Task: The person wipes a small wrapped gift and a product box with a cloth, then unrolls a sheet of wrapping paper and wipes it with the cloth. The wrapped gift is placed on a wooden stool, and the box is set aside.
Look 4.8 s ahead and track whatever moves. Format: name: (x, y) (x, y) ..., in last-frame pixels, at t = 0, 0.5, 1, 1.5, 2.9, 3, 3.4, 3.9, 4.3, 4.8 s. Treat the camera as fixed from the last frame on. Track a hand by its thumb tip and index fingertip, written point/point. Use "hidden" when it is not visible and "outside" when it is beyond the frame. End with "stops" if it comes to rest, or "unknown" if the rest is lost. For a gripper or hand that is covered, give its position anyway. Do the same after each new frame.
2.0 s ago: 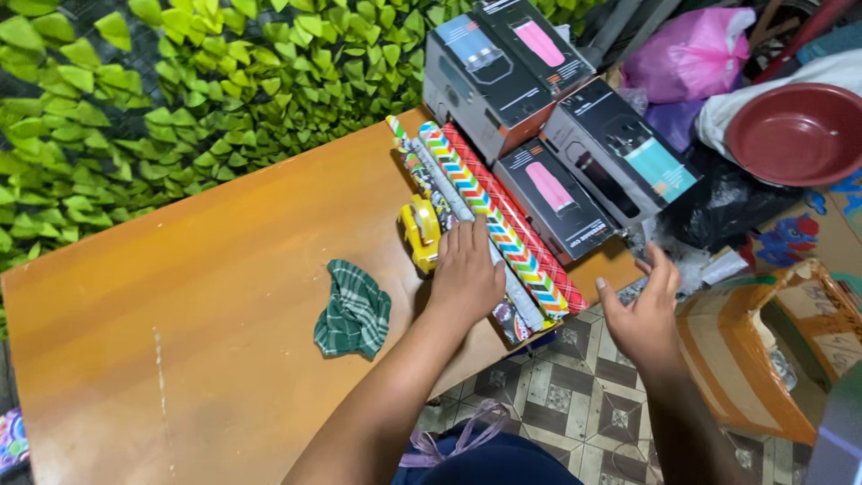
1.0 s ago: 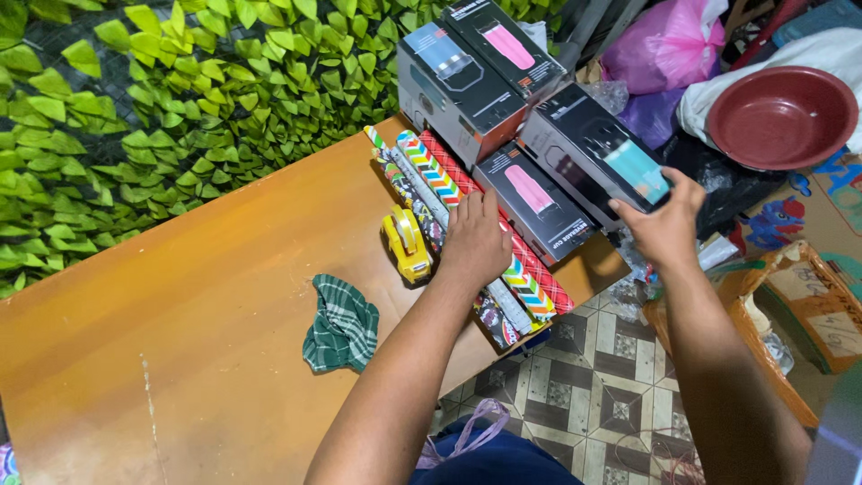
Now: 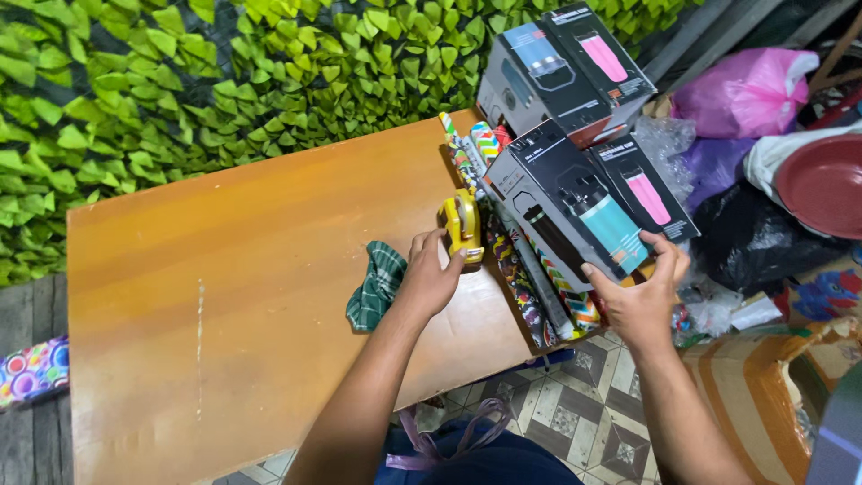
product box with teal tumbler picture: (566, 205) (376, 276) (248, 329) (252, 347) (274, 329) (279, 333) (256, 363) (274, 330) (256, 355) (258, 331)
green plaid cloth: (374, 287) (374, 287) (374, 287) (436, 261) (296, 337) (275, 371) (363, 233) (303, 327) (384, 216) (284, 337)
left hand: (462, 253)/(440, 230) (409, 324)/(381, 294) (274, 380)/(253, 348) (246, 388)/(253, 362) (293, 403)/(241, 374) (293, 405)/(263, 375) (296, 413)/(229, 378) (304, 406)/(239, 373) (294, 417)/(220, 378) (288, 420)/(222, 379)
right hand: (585, 267)/(643, 234) (412, 341)/(454, 284) (394, 334)/(410, 284) (401, 309)/(410, 282) (240, 409)/(212, 374) (228, 440)/(184, 416) (324, 285)/(319, 248) (254, 395)/(228, 362) (326, 250)/(336, 227) (236, 389)/(210, 364)

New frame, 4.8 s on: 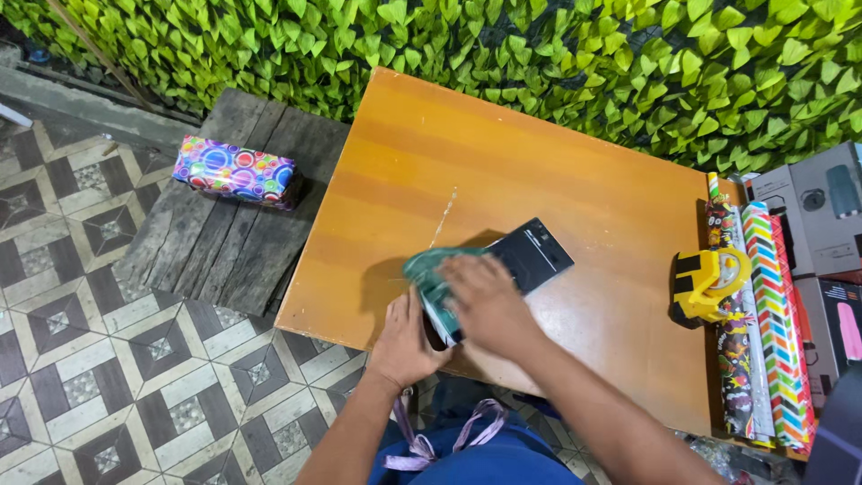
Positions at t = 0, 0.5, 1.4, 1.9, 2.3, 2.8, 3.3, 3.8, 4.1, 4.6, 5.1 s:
product box with teal tumbler picture: (512, 267) (516, 276) (508, 275) (492, 278) (489, 285) (490, 258) (471, 244) (499, 268) (487, 280) stops
green plaid cloth: (436, 276) (448, 279) (428, 289) (530, 228) (495, 249) (567, 229) (531, 225) (424, 274) (535, 221) (490, 237) (537, 230)
left hand: (451, 352)/(418, 283) (459, 352)/(434, 289) (455, 350)/(429, 290) (459, 347)/(410, 276) (462, 352)/(412, 278) (445, 295)/(400, 268) (450, 301)/(388, 233) (444, 332)/(427, 283) (461, 336)/(414, 278) stops
right hand: (453, 301)/(445, 268) (468, 324)/(456, 287) (453, 329)/(436, 298) (538, 273)/(544, 235) (506, 275)/(505, 247) (579, 247)/(593, 223) (524, 259)/(535, 233) (431, 316)/(424, 275) (536, 242)/(547, 214) (499, 268)/(501, 234) (539, 247)/(555, 227)

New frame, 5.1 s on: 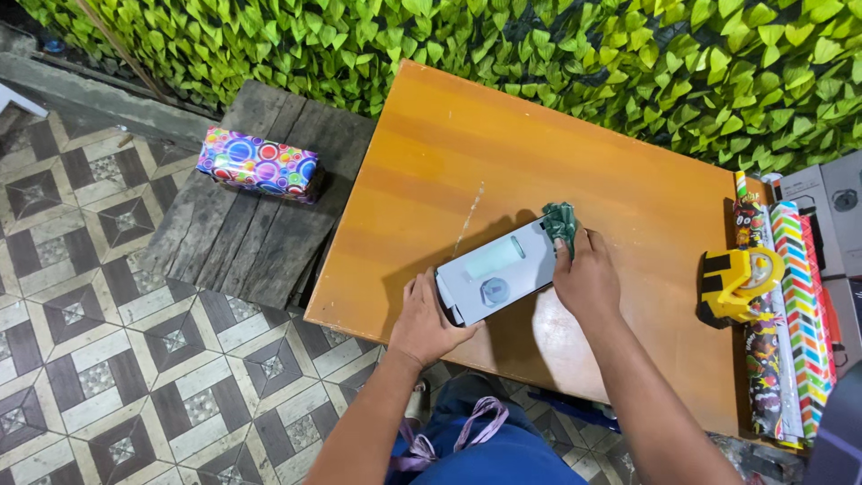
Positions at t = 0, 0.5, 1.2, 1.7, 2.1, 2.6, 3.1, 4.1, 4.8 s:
product box with teal tumbler picture: (504, 269) (521, 254) (510, 258) (510, 271) (528, 284) (513, 264) (502, 272) (510, 266) (519, 255)
green plaid cloth: (559, 225) (465, 257) (439, 276) (599, 235) (599, 231) (487, 246) (528, 232) (570, 223) (488, 266)
left hand: (480, 328)/(432, 270) (473, 327)/(437, 271) (468, 325)/(451, 284) (476, 326)/(442, 271) (481, 284)/(437, 259) (475, 331)/(429, 260) stops
right hand: (560, 242)/(577, 222) (472, 295)/(468, 262) (450, 320)/(445, 287) (602, 231)/(598, 241) (590, 231)/(607, 245) (499, 280)/(506, 254) (525, 270)/(532, 234) (572, 238)/(582, 221) (508, 306)/(499, 272)

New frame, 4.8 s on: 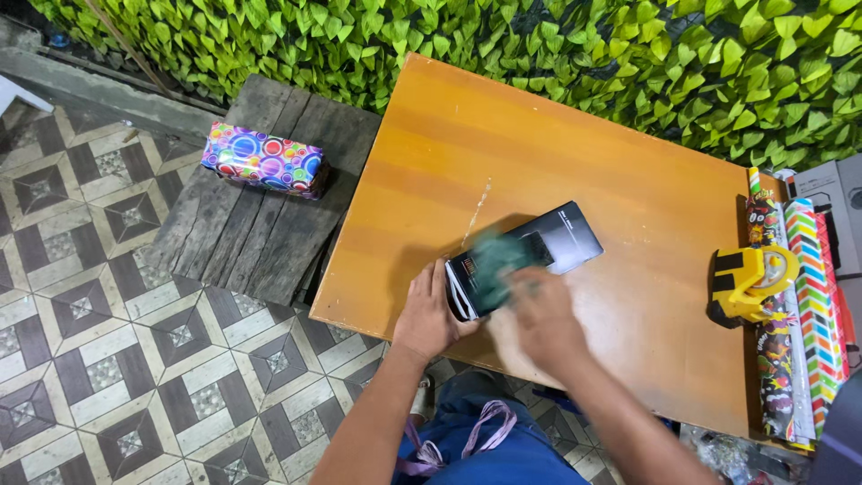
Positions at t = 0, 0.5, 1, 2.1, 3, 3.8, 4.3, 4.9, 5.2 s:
product box with teal tumbler picture: (528, 253) (511, 264) (505, 265) (502, 260) (524, 241) (519, 245) (487, 255) (510, 225) (486, 245)
green plaid cloth: (497, 264) (565, 238) (549, 227) (538, 210) (466, 245) (485, 249) (515, 192) (446, 236) (531, 179)
left hand: (481, 324)/(436, 259) (482, 322)/(433, 259) (472, 282)/(425, 250) (476, 311)/(431, 255) (473, 316)/(433, 260) (480, 320)/(426, 258) (469, 287)/(418, 251) (468, 299)/(416, 242) (469, 299)/(418, 245)
right hand: (516, 305)/(508, 271) (567, 275)/(574, 245) (542, 265)/(552, 236) (535, 247)/(539, 217) (471, 274)/(464, 245) (500, 286)/(494, 250) (514, 226)/(518, 196) (454, 272)/(446, 241) (530, 203)/(535, 176)

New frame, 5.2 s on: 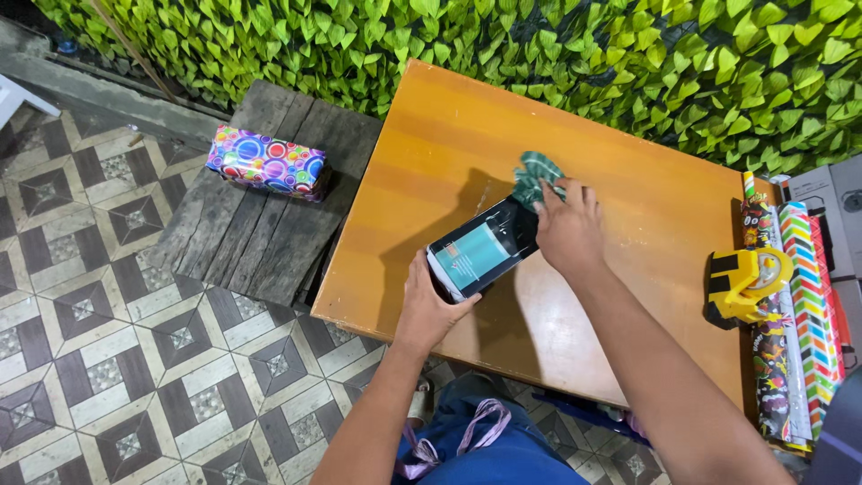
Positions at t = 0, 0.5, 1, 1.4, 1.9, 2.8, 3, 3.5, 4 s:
product box with teal tumbler picture: (493, 245) (491, 246) (515, 252) (511, 270) (518, 287) (506, 259) (510, 221) (506, 269) (514, 257)
green plaid cloth: (537, 179) (527, 189) (582, 213) (560, 209) (525, 239) (518, 195) (467, 228) (503, 205) (534, 196)
left hand: (476, 299)/(425, 245) (476, 299)/(426, 246) (485, 312)/(434, 254) (468, 328)/(411, 263) (531, 305)/(464, 241) (524, 302)/(463, 232) (519, 294)/(474, 233) (525, 300)/(467, 230) (527, 296)/(464, 230)
right hand: (536, 204)/(541, 176) (533, 219)/(538, 197) (594, 202)/(578, 211) (548, 253)/(573, 205) (537, 285)/(530, 243) (533, 221)/(527, 194) (485, 260)/(475, 230) (523, 237)/(510, 206) (551, 215)/(547, 191)

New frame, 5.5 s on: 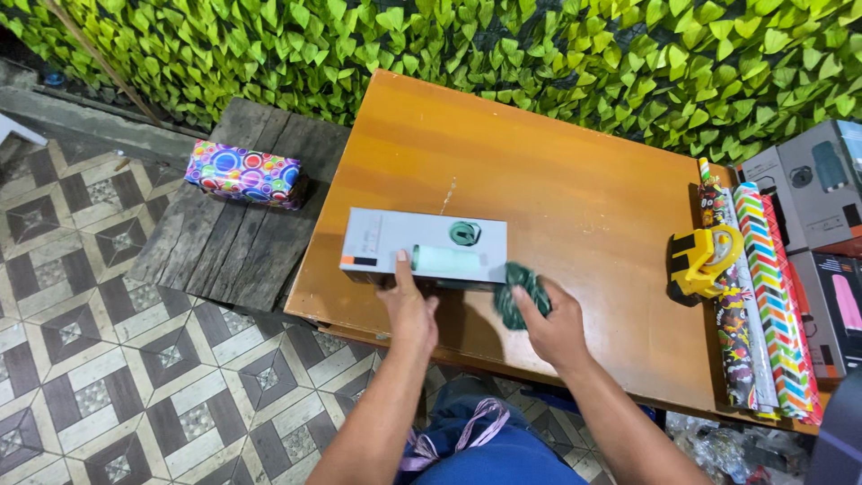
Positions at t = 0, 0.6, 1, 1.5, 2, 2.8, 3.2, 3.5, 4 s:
product box with teal tumbler picture: (424, 249) (528, 237) (605, 267) (713, 175) (723, 154) (732, 161) stops
green plaid cloth: (520, 296) (569, 305) (593, 343) (597, 303) (589, 305) (649, 322) (676, 334) (684, 337) (684, 337)
multicolored chevron wrapping paper roll: (773, 299) (773, 299) (773, 299) (773, 299) (773, 299) (773, 299) (773, 299) (764, 289) (798, 258)
left hand: (405, 256)/(388, 265) (529, 280)/(471, 201) (595, 299)/(564, 213) (588, 333)/(561, 278) (570, 336)/(561, 300) (594, 345)/(598, 317) (589, 350)/(595, 318) stops
right hand: (515, 291)/(515, 296) (557, 316)/(577, 273) (598, 329)/(601, 283) (689, 208)/(767, 185) (685, 183)/(790, 177) (640, 352)/(662, 328) (691, 359)/(712, 341) (757, 354)/(786, 346) (791, 348)/(813, 347)

